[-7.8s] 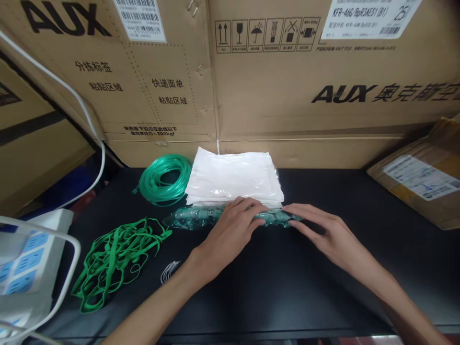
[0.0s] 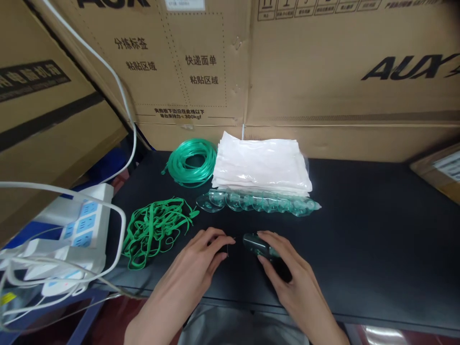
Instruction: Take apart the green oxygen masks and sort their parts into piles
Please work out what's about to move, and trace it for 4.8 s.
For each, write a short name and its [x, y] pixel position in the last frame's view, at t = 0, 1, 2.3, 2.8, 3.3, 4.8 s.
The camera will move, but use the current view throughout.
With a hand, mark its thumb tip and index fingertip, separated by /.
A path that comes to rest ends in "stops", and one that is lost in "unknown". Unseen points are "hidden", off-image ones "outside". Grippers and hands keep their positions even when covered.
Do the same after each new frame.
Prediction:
translucent green oxygen mask: [263, 249] [265, 261] [265, 253] [263, 249] [277, 270] [273, 273]
small metal nose clip: [228, 248] hidden [256, 238] [257, 246] [266, 259] [273, 271]
left hand: [219, 250]/[234, 245] [241, 258]/[249, 257] [254, 247]/[258, 253] unknown
right hand: [264, 257]/[256, 237] [261, 267]/[253, 246] [264, 265]/[260, 248] [261, 255]/[256, 234] [269, 279]/[274, 263] [268, 281]/[272, 279]

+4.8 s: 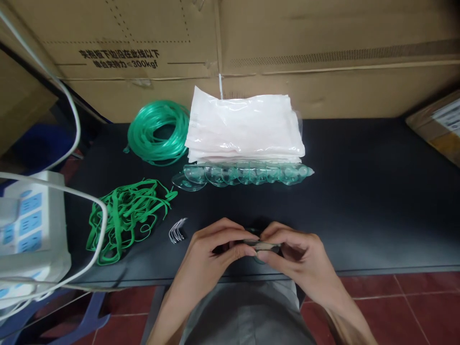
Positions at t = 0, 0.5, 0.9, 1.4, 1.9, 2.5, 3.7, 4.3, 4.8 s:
translucent green oxygen mask: [262, 248] [259, 260] [252, 259] [248, 260] [251, 262] [251, 263] [248, 262] [249, 262] [251, 258]
small metal nose clip: [262, 246] [260, 258] [255, 263] [252, 262] [252, 263] [252, 262] [250, 261] [250, 262] [253, 257]
left hand: [254, 249]/[258, 240] [262, 270]/[256, 255] [260, 272]/[252, 265] [257, 270]/[251, 268] [253, 262]/[251, 269] [243, 250]/[253, 265] [241, 243]/[247, 263] [242, 244]/[248, 262] [254, 266]/[256, 261]
right hand: [256, 258]/[260, 256] [267, 265]/[268, 262] [257, 274]/[258, 266] [258, 262]/[257, 267] [256, 262]/[256, 270] [258, 263]/[258, 267] [263, 249]/[253, 263] [262, 245]/[253, 262] [256, 260]/[258, 255]

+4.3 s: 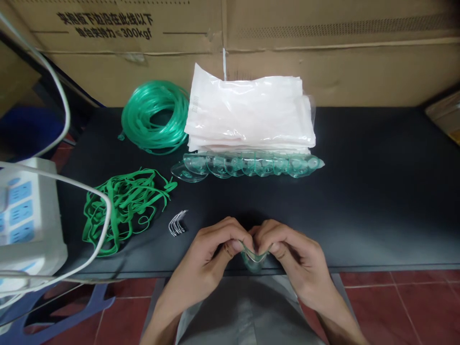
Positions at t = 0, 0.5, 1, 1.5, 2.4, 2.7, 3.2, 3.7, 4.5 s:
translucent green oxygen mask: [254, 259] [257, 255] [248, 243] [274, 231] [273, 229] [274, 231] [315, 224] [315, 220] [279, 212]
small metal nose clip: [255, 258] [259, 254] [260, 229] [260, 212] [259, 212] [259, 212] [299, 205] [302, 199] [271, 198]
green elastic strap: hidden hidden hidden hidden [36, 163] hidden [244, 146] [243, 206] [247, 215]
left hand: [246, 239]/[253, 258] [261, 264]/[262, 258] [253, 246]/[254, 240] [97, 216]/[104, 204] [48, 167]/[48, 149] unknown
right hand: [268, 241]/[259, 259] [262, 257]/[264, 252] [250, 251]/[258, 222] [266, 233]/[266, 203] [265, 232]/[263, 205] [265, 230]/[262, 205] [303, 222]/[301, 198] [303, 219]/[304, 196] [277, 213]/[275, 193]

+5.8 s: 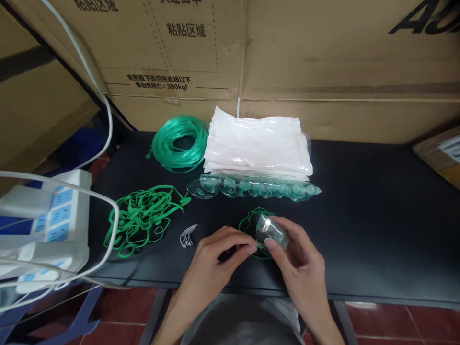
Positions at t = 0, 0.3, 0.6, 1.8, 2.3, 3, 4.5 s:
translucent green oxygen mask: [271, 234] [268, 234] [259, 232] [254, 239] [254, 245] [252, 244] [267, 244]
small metal nose clip: [266, 224] [262, 225] [255, 224] hidden hidden hidden hidden
green elastic strap: [252, 239] [252, 238] [249, 239] [252, 249] [261, 250] [266, 251] [261, 259]
left hand: [253, 248]/[259, 251] [257, 252]/[263, 246] [254, 251]/[259, 248] [254, 257]/[257, 245] [251, 259]/[257, 247] [249, 255]/[251, 250] [242, 248]/[248, 240]
right hand: [268, 238]/[270, 222] [263, 242]/[267, 223] [265, 244]/[268, 219] [269, 249]/[261, 256] [285, 247]/[279, 253] [295, 254]/[293, 262] [275, 257]/[271, 233]

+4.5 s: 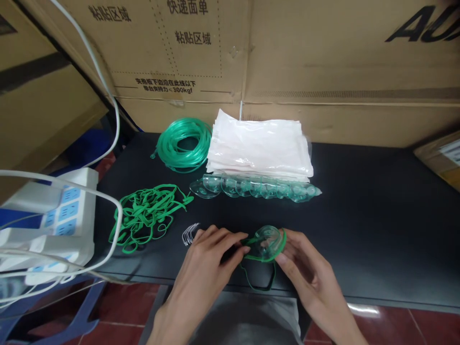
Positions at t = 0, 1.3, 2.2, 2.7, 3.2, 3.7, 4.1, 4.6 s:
translucent green oxygen mask: [267, 242] [270, 249] [273, 244] [268, 248] [270, 257] [276, 253] [271, 242] [272, 244]
green elastic strap: [262, 258] [263, 266] [263, 257] [262, 261] [259, 264] [264, 248] stops
left hand: [243, 246]/[248, 239] [251, 240]/[263, 243] [250, 235]/[255, 233] [250, 236]/[257, 235] [255, 240]/[264, 233] [265, 249]/[270, 243] [262, 253]/[267, 244] [260, 249]/[269, 244]
right hand: [275, 256]/[271, 232] [278, 255]/[271, 237] [279, 254]/[278, 236] [275, 258]/[273, 240] [276, 262]/[275, 246] [280, 251]/[270, 242] [275, 254]/[270, 254] [275, 255]/[269, 254]

